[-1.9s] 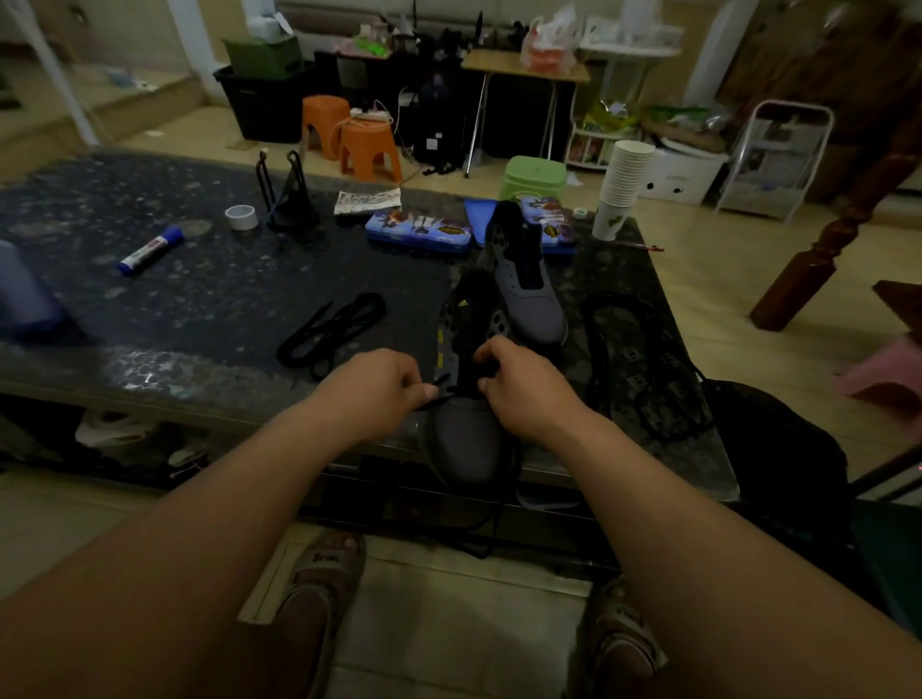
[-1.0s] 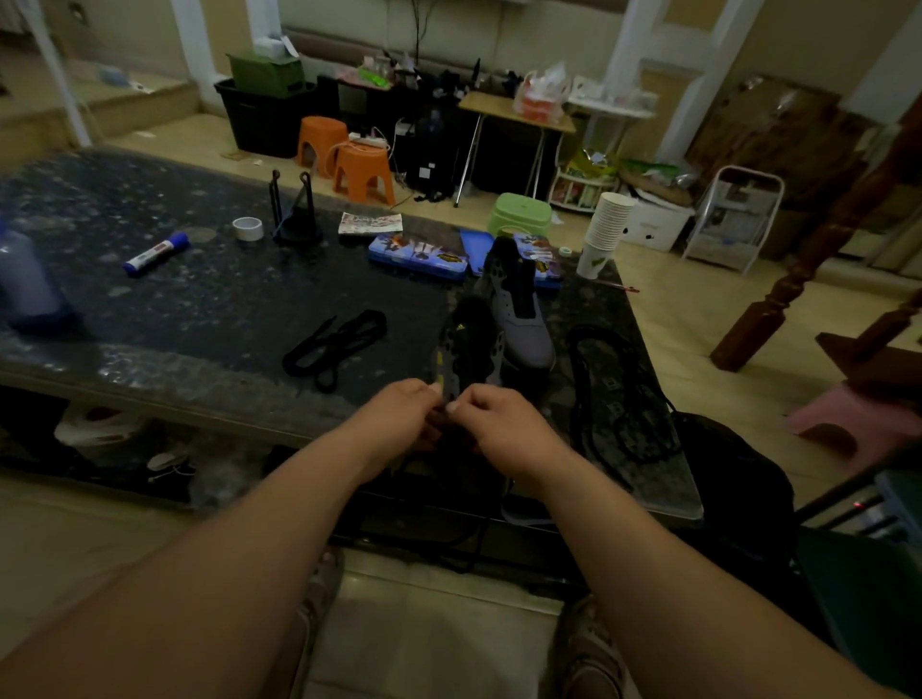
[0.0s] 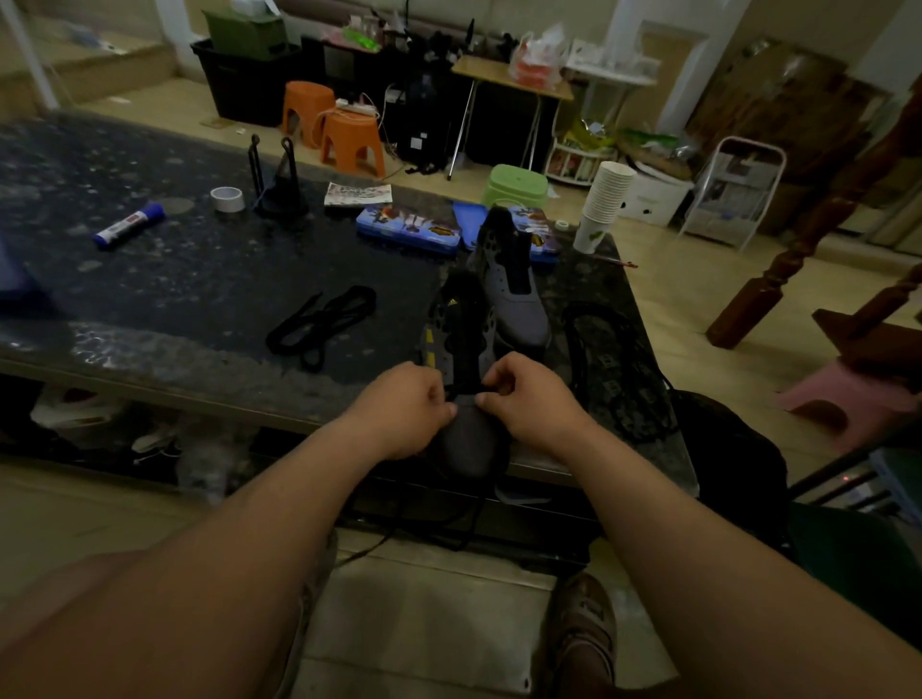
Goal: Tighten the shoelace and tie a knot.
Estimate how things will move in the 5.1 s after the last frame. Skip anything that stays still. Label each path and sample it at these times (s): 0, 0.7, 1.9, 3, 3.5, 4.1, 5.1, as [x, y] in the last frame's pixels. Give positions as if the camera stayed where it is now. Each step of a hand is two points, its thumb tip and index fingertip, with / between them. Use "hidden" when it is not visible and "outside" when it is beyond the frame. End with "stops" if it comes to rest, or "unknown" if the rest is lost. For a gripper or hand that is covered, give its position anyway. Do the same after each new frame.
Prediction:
black flat shoelace: [464, 393] [467, 396] [462, 409] [481, 406] [471, 377] [471, 384] [469, 391]
left hand: [453, 406]/[433, 410] [462, 401]/[437, 394] [472, 412]/[430, 390] [464, 407]/[469, 410] [446, 365]/[433, 388] [455, 379]/[439, 400] [454, 377]/[439, 408]
right hand: [479, 391]/[490, 383] [485, 395]/[483, 388] [466, 405]/[493, 415] [508, 387]/[516, 404] [492, 375]/[494, 408] [475, 395]/[486, 427] [482, 389]/[488, 404]

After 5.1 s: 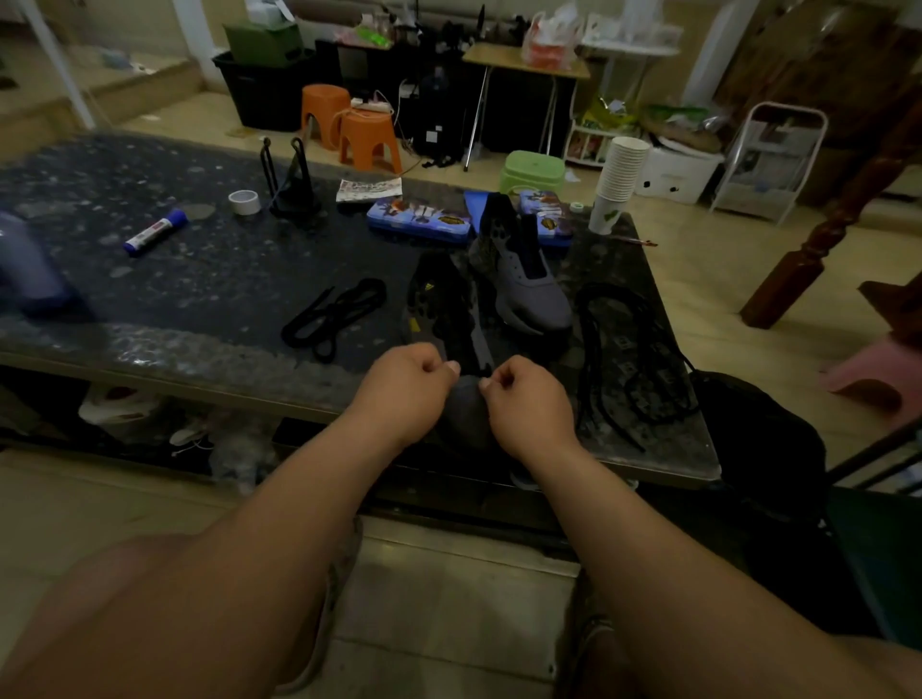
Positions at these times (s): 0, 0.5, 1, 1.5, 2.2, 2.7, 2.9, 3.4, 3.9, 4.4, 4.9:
gray sneaker with yellow stripes: [452, 350] [456, 353] [458, 357] [461, 356] [461, 359] [462, 358] [462, 358] [464, 357] [459, 357] [464, 359] [457, 399]
black flat shoelace: [473, 375] [473, 367] [464, 369] [474, 367] [464, 371] [513, 393] [556, 355] [495, 368] [376, 342] [497, 377] [500, 449]
left hand: [456, 361]/[441, 392] [465, 379]/[431, 376] [439, 361]/[411, 362] [440, 360]/[430, 381] [446, 364]/[428, 379] [447, 388]/[439, 398] [454, 379]/[437, 390] [454, 363]/[426, 360] [344, 291]/[350, 291] [463, 383]/[446, 377] [430, 360]/[429, 395]
right hand: [487, 372]/[494, 387] [503, 374]/[504, 390] [487, 364]/[496, 381] [495, 367]/[502, 386] [476, 357]/[493, 377] [511, 363]/[508, 372] [582, 343]/[565, 344] [501, 371]/[516, 388] [470, 384]/[498, 384] [512, 354]/[505, 374] [479, 352]/[472, 381]

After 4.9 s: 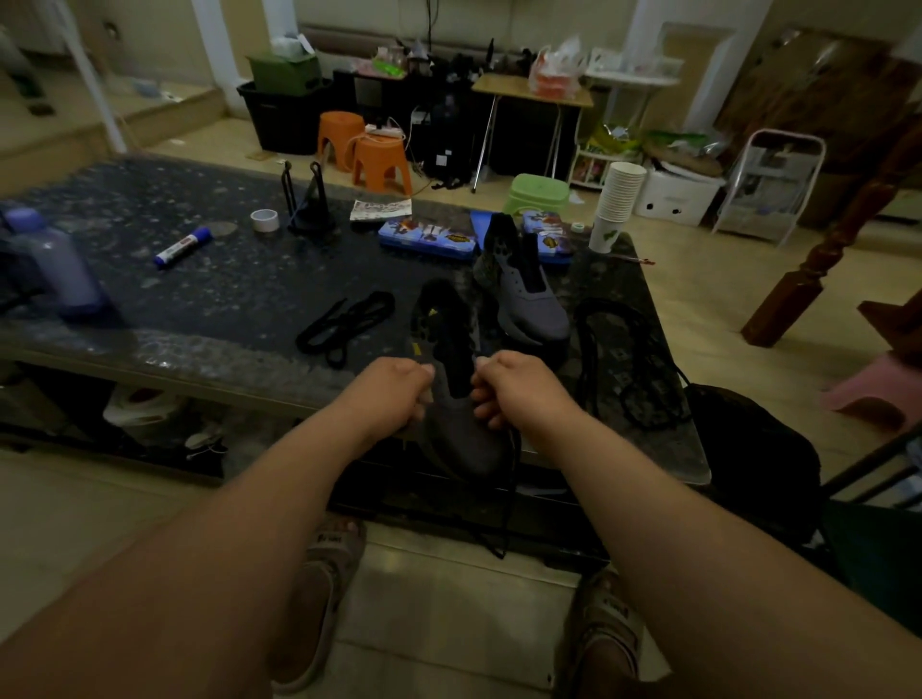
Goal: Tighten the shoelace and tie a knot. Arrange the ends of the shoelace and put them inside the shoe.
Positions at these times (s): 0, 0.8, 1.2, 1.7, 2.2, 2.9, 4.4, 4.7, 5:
gray sneaker with yellow stripes: [454, 378] [454, 378] [454, 378] [454, 378] [454, 378] [454, 378] [458, 361] [459, 329] [466, 327]
black flat shoelace: [497, 447] [396, 378] [342, 345] [298, 306] [328, 329] [513, 316] hidden hidden hidden
black flat shoelace: [344, 326] [344, 326] [344, 326] [344, 326] [327, 317] [520, 326] hidden hidden hidden
long black shoelace: [625, 365] [625, 365] [625, 365] [625, 365] [625, 365] [625, 365] [625, 365] [625, 365] [606, 344]
left hand: [434, 364]/[433, 396] [394, 315]/[421, 331] [340, 360]/[359, 392] [263, 234]/[276, 247] [318, 315]/[293, 309] [500, 268]/[513, 277] [461, 341]/[439, 355] [451, 318]/[440, 334] [464, 298]/[438, 289]
right hand: [480, 357]/[472, 384] [420, 327]/[387, 329] [381, 199]/[370, 213] [277, 305]/[278, 331] [343, 330]/[337, 326] [543, 310]/[521, 319] [468, 351]/[470, 354] [471, 324]/[477, 343] [550, 343]/[560, 364]

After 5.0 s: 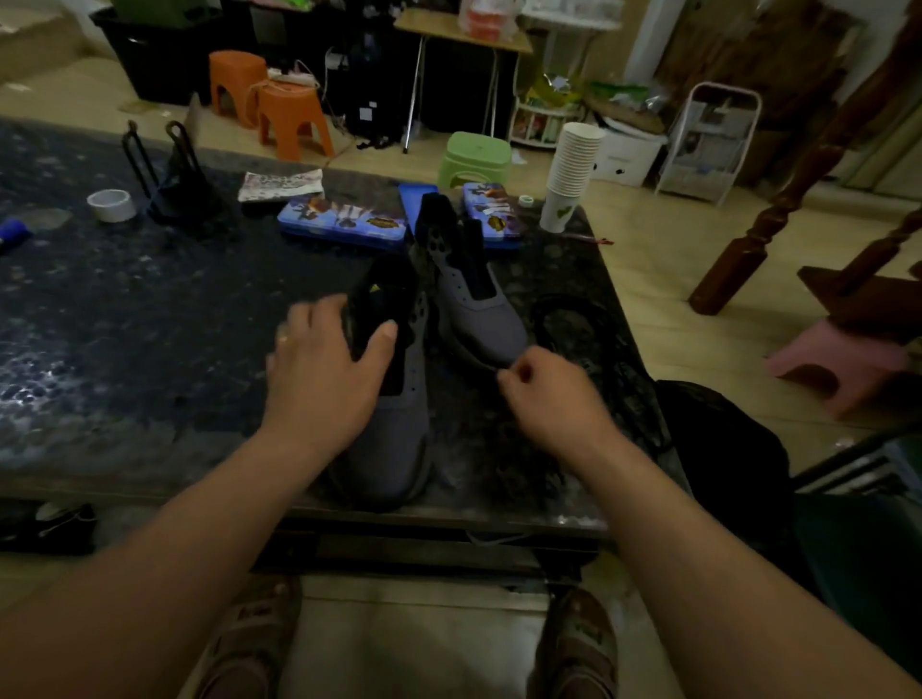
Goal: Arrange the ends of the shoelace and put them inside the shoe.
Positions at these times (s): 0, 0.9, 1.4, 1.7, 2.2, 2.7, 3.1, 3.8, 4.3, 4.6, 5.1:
gray sneaker with yellow stripes: [389, 386] [399, 407] stops
long black shoelace: [569, 353] [539, 417] [494, 380] [505, 367] [497, 359] [557, 350] [479, 387] [468, 398] [483, 373] [471, 410] [494, 357]
left hand: [387, 329]/[351, 312] [556, 372]/[576, 396] [470, 352]/[504, 382] [499, 359]/[534, 380] [491, 346]/[496, 382] [370, 322]/[382, 348] [516, 356]/[539, 366] [375, 333]/[385, 348] [484, 357]/[476, 390] [456, 360]/[453, 393] [458, 357]/[455, 399]
right hand: [506, 375]/[520, 402] [557, 433]/[559, 432] [542, 360]/[520, 362] [529, 362]/[509, 354] [547, 335]/[502, 347] [646, 314]/[630, 319] [524, 333]/[487, 324] [655, 329]/[629, 337] [526, 342]/[497, 347] [598, 320]/[557, 332] [587, 308]/[564, 322]

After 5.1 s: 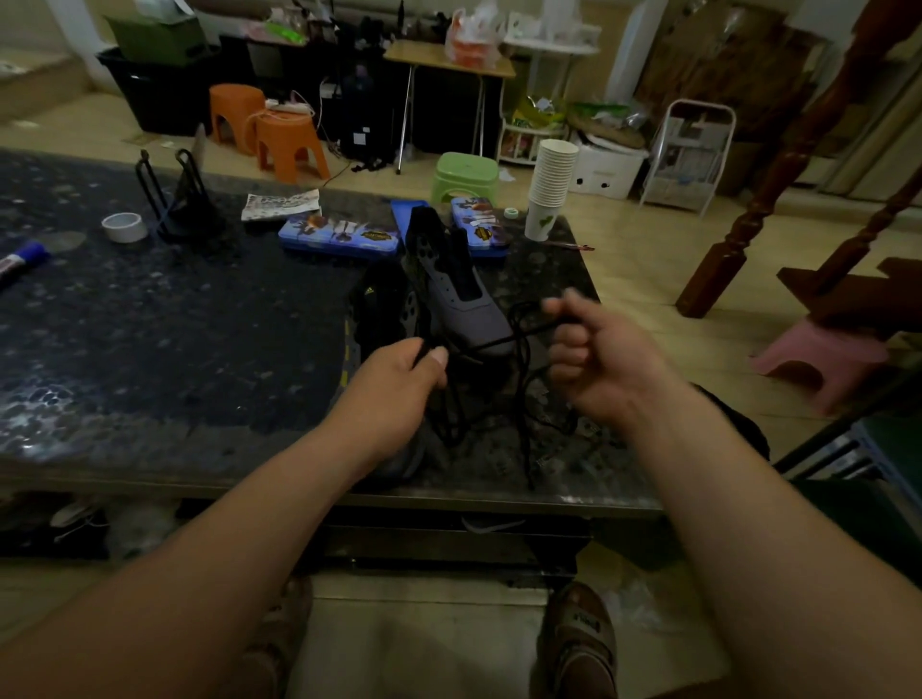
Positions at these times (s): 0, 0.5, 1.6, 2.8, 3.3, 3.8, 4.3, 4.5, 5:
gray sneaker with yellow stripes: [377, 340] [377, 340] [377, 340] [380, 374] stops
long black shoelace: [483, 353] [459, 424] [432, 395] [433, 464] [438, 465] stops
left hand: [446, 345]/[444, 383] [430, 363]/[418, 394] [415, 311]/[416, 325] [346, 379]/[341, 387] [343, 381]/[336, 396] [345, 379]/[342, 394] [351, 375]/[342, 390] [353, 381]/[344, 394] [373, 403]/[346, 392]
right hand: [559, 299]/[538, 312] [646, 295]/[616, 302] [454, 308]/[426, 322] [373, 373]/[370, 371] [374, 373]/[365, 369] [372, 375]/[363, 370] [368, 376]/[356, 375] [368, 379]/[358, 385] [367, 370]/[370, 380]

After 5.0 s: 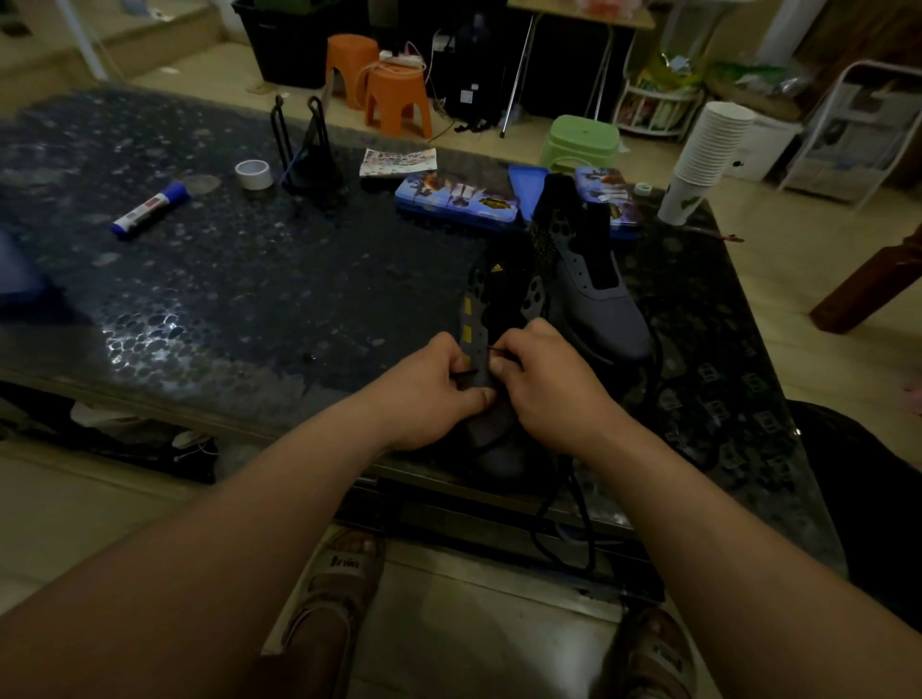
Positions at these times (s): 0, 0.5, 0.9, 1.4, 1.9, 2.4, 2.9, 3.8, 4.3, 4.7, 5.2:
long black shoelace: [562, 476] [547, 421] [552, 454] [545, 423] [559, 410] [562, 406] [589, 354] [548, 467] [547, 461] [539, 470] [538, 462]
left hand: [493, 392]/[464, 376] [492, 388]/[456, 392] [473, 356]/[468, 370] [505, 396]/[474, 387] [506, 362]/[479, 352] [534, 387]/[526, 371] [521, 351]/[504, 372] [526, 382]/[531, 375] [525, 377]/[540, 375] [514, 370]/[541, 367] [520, 361]/[539, 353]
right hand: [491, 356]/[491, 367] [602, 301]/[602, 291] [500, 362]/[496, 337] [542, 330]/[552, 334] [647, 265]/[658, 271] [571, 355]/[564, 350] [652, 354]/[662, 364] [554, 374]/[561, 384] [555, 364]/[558, 377] [554, 365]/[558, 385] [552, 371]/[554, 381]

